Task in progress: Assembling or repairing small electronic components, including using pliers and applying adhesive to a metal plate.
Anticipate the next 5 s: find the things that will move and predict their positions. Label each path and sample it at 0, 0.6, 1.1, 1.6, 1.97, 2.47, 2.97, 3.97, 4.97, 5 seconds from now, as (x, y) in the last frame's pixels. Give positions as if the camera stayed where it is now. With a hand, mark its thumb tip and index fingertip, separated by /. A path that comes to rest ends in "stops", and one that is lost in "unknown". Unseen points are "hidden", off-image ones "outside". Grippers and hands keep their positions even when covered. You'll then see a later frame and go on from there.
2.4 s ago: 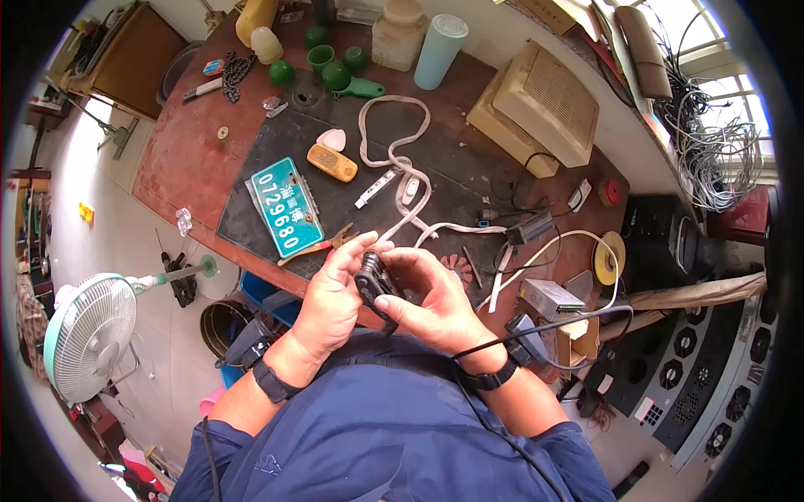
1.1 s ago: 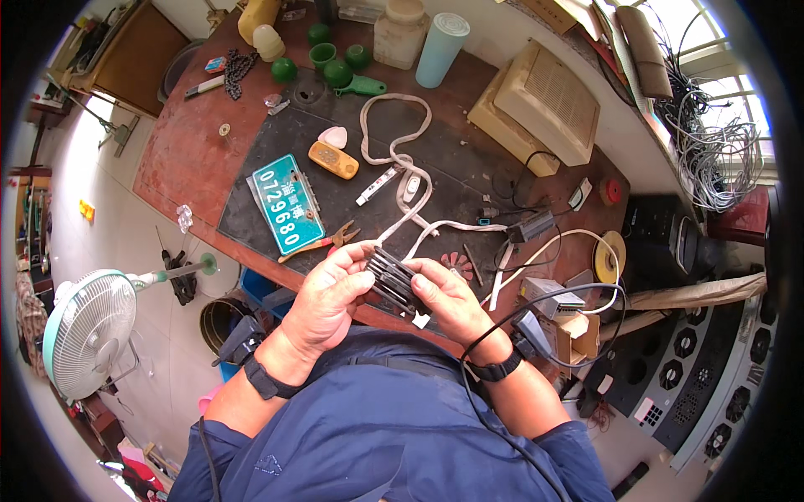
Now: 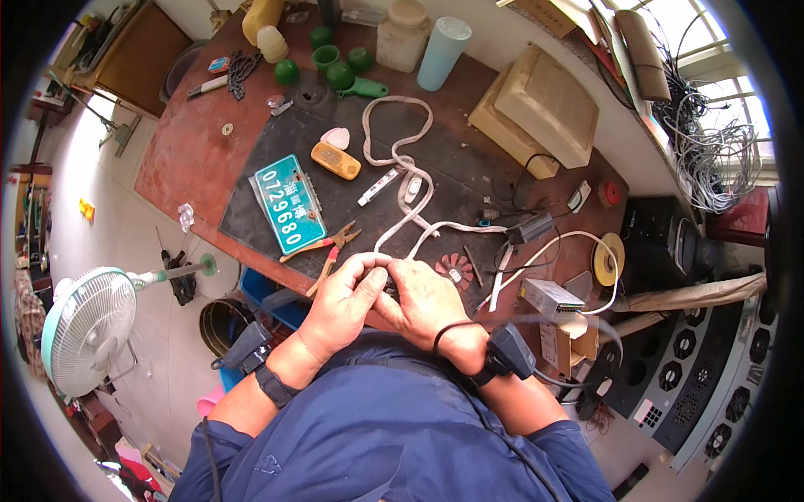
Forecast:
black folding hex key set: (388, 286) (387, 293) (382, 311) (383, 315) (392, 297) (399, 302) (403, 301) (392, 307) (388, 282) (389, 281)
left hand: (379, 272)/(391, 262) (359, 258)/(373, 263) (370, 264)/(376, 265) (381, 271)/(374, 271) (395, 310)/(393, 266) (399, 326)/(407, 271) (396, 318)/(409, 270) (374, 269)/(378, 267) (366, 229)/(372, 238) (366, 228)/(372, 238)
right hand: (374, 296)/(389, 268) (429, 318)/(393, 265) (394, 306)/(383, 282) (395, 321)/(369, 277) (407, 310)/(388, 258) (414, 317)/(396, 262) (418, 313)/(398, 266) (400, 318)/(378, 274) (382, 288)/(374, 264) (379, 288)/(373, 264)

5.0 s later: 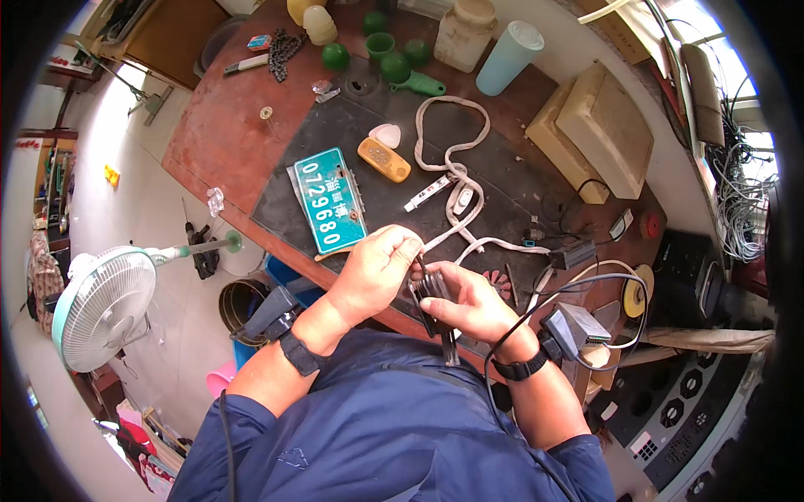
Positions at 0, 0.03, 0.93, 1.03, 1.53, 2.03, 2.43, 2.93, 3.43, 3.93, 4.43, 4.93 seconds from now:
black folding hex key set: (431, 300) (432, 300) (449, 277) (444, 278) (441, 288) (431, 293) (430, 307) (436, 303) (474, 291) (518, 311) (532, 315) (528, 310)
left hand: (415, 243)/(419, 252) (414, 242)/(419, 252) (454, 343)/(434, 252) (459, 332)/(430, 248) (429, 282)/(423, 249) (445, 312)/(440, 302) (451, 334)/(426, 301) (447, 330)/(445, 300) (358, 284)/(351, 274) (342, 271)/(336, 261) (336, 269)/(331, 258) (332, 269)/(326, 258)
right hand: (424, 307)/(417, 278) (421, 306)/(417, 278) (475, 247)/(446, 251) (471, 251)/(442, 253) (464, 256)/(442, 252) (457, 267)/(434, 261) (459, 276)/(427, 250) (428, 308)/(412, 286) (499, 268)/(463, 260) (544, 266)/(499, 296) (551, 265)/(518, 314) (541, 268)/(514, 308)

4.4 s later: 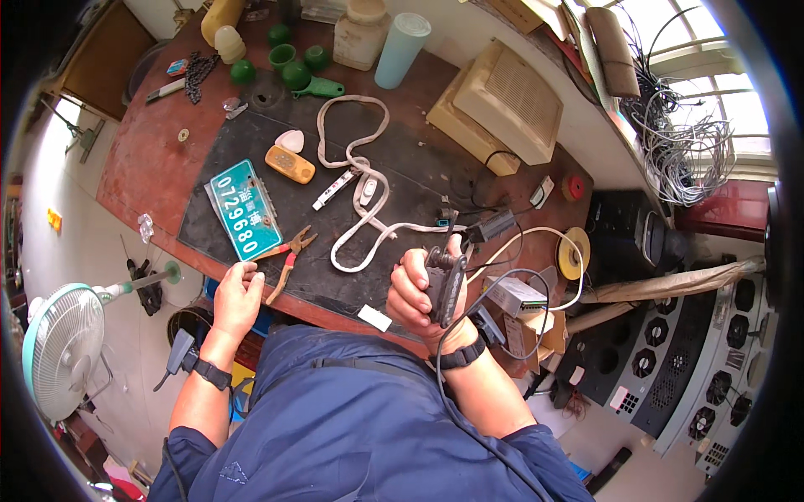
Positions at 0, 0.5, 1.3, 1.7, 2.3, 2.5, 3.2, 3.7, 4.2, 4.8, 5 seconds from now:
black folding hex key set: (446, 286) (440, 282) (402, 264) (387, 259) (402, 282) (400, 279) (389, 276) (317, 233) (319, 247) (371, 300) (378, 303)
teal license plate with gray backing: (245, 210) (245, 210) (245, 210) (245, 210) (245, 210) (245, 210) (245, 210) (248, 209) (247, 225) (283, 219) (286, 221)
pliers with red and yellow handles: (288, 254) (288, 254) (288, 254) (288, 254) (288, 259) (287, 259) (306, 282) stops
left hand: (259, 277)/(254, 267) (256, 277)/(250, 268) (256, 279)/(249, 269) (276, 293)/(262, 270) (284, 293)/(268, 251) (286, 293)/(275, 251) (301, 292)/(290, 275) (250, 239)/(232, 237) (261, 244)/(266, 233) (296, 261)/(305, 246) (298, 261)/(305, 245)
right hand: (457, 235)/(430, 287) (446, 239)/(424, 281) (441, 231)/(395, 233) (445, 227)/(386, 226) (424, 237)/(391, 261) (420, 236)/(389, 260) (404, 239)/(374, 257) (294, 234)/(300, 235) (301, 244)/(305, 252) (368, 268)/(344, 272) (371, 274)/(348, 273)

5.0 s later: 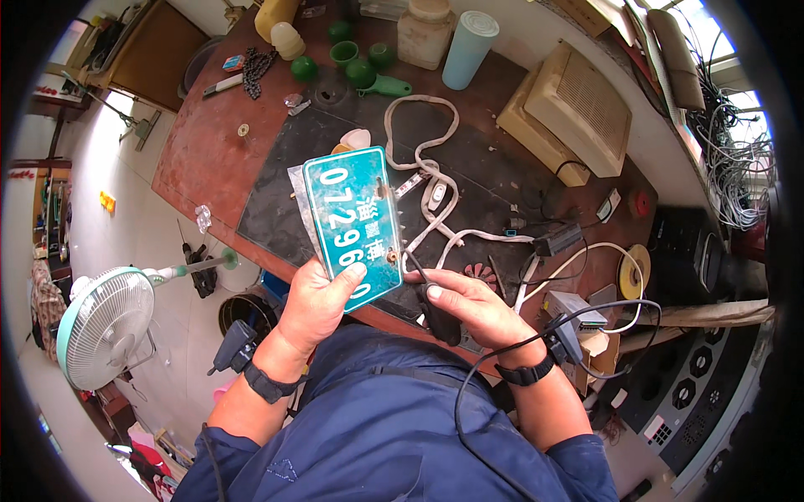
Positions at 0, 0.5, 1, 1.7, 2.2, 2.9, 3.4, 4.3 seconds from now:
black folding hex key set: (440, 315) (446, 324) (440, 322) (442, 323) (437, 323) (444, 321) (430, 307) (404, 282)
teal license plate with gray backing: (353, 227) (349, 233) (357, 231) (395, 251) (380, 248) (379, 244) (361, 238) (380, 237)
left hand: (362, 266)/(370, 250) (359, 276)/(360, 252) (363, 275)/(365, 253) (371, 295)/(377, 245) (365, 302)/(373, 244) (366, 302)/(382, 249) (358, 294)/(376, 247) (364, 285)/(370, 240)
right hand: (436, 286)/(413, 281) (425, 300)/(410, 291) (422, 295)/(412, 274) (423, 283)/(406, 276) (415, 285)/(396, 277) (410, 290)/(398, 281) (402, 298)/(405, 270) (397, 292)/(394, 265)

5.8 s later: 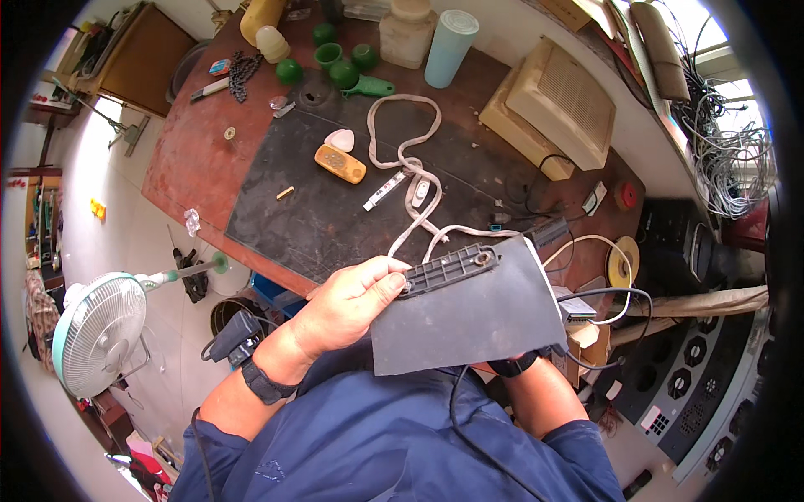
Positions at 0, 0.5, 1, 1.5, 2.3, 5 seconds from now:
teal license plate with gray backing: (465, 307) (464, 295) (433, 270) (411, 242) (440, 278) (486, 318)
pliers with red and yellow handles: (356, 279) (356, 279) (356, 279) hidden hidden (389, 307)
left hand: (403, 279)/(412, 284) (395, 293)/(409, 315) (388, 287)/(407, 312) (388, 288)/(404, 265) (394, 293)/(413, 273) (357, 301)/(386, 265)

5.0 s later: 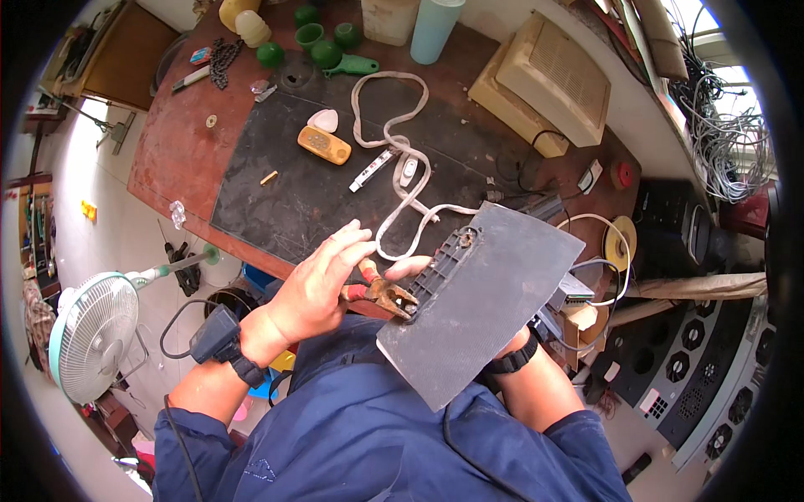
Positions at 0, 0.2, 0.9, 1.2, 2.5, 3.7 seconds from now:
black folding hex key set: hidden hidden hidden hidden (441, 310) (443, 332)
teal license plate with gray backing: (480, 301) (478, 303) (472, 301) (471, 306) (416, 229) (402, 236)
pliers with red and yellow handles: (374, 292) (375, 292) (370, 303) (367, 301) (350, 282) (334, 293)
left hand: (344, 286)/(372, 248) (356, 286)/(376, 248) (348, 294)/(372, 268) (351, 292)/(372, 259) (334, 310)/(357, 287) (317, 322)/(344, 291)
right hand: (480, 253)/(399, 267) (476, 259)/(394, 274) (443, 292)/(386, 286) (448, 286)/(384, 290) (440, 314)/(421, 291) (447, 309)/(408, 304)

